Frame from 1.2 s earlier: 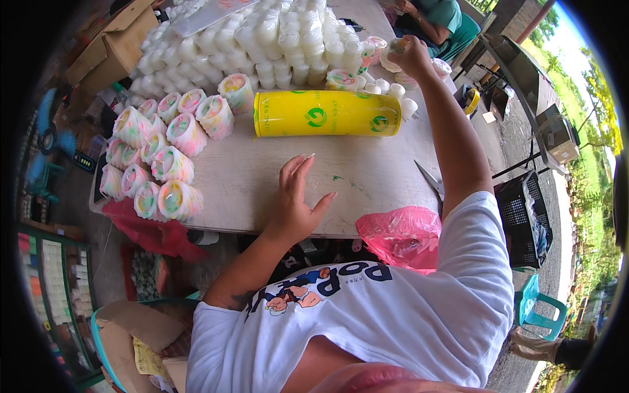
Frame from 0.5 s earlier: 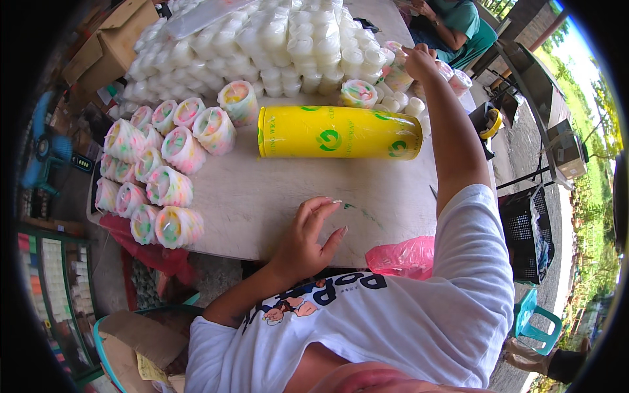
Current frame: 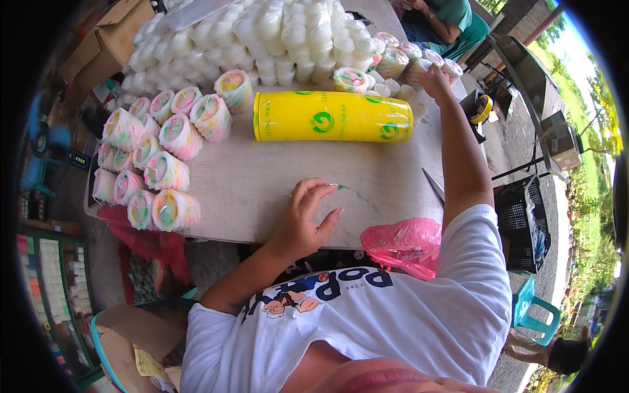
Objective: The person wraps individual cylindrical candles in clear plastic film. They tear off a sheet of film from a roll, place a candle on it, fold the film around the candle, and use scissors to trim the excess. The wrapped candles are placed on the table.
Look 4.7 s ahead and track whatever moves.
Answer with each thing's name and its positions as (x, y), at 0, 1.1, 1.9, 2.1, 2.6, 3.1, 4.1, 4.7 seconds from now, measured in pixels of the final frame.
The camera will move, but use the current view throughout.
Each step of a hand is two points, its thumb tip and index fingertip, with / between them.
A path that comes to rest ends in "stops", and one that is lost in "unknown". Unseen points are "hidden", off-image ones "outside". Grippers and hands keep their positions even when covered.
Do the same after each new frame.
yellow roll of cling film: (332, 117) (332, 117) (332, 117) (332, 117) (324, 115) (319, 122) (324, 127) (322, 132)
pastel multicolored cylindrical candle: (420, 73) (405, 72) stops
left hand: (335, 212)/(333, 188) (327, 211)/(324, 196) (306, 210)/(302, 191) (188, 208)/(151, 195) (275, 128)/(266, 112) (260, 127)/(235, 107) (359, 112)/(356, 103) (360, 126)/(359, 114)
right hand: (417, 72)/(428, 63) (393, 45)/(395, 35) (401, 114)/(409, 85) (347, 192)/(345, 146) (376, 138)/(393, 103) (383, 109)/(387, 104) (394, 114)/(392, 111) (397, 116)/(398, 111)

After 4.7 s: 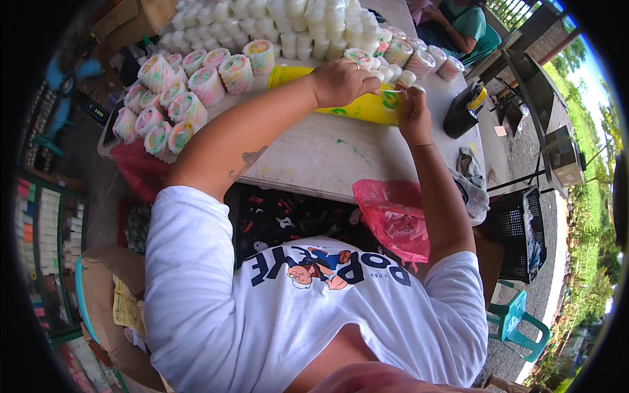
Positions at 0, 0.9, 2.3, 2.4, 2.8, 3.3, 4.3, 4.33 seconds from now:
yellow roll of cling film: (336, 96) (340, 99) (340, 100) (339, 100) (341, 106) (335, 87) (337, 119) (337, 119)
left hand: (369, 95)/(370, 85) (346, 86)/(350, 77) (296, 91)/(295, 87) (299, 87)/(297, 85) (310, 82)/(308, 85) (295, 41)/(293, 38) (256, 141)/(266, 133) (254, 155)/(264, 146)
right hand: (404, 94)/(405, 90) (411, 91)/(413, 86) (406, 85)/(410, 82) (406, 84)/(410, 82) (405, 85)/(409, 82) (415, 59)/(411, 63) (428, 170)/(426, 165) (419, 183)/(417, 176)

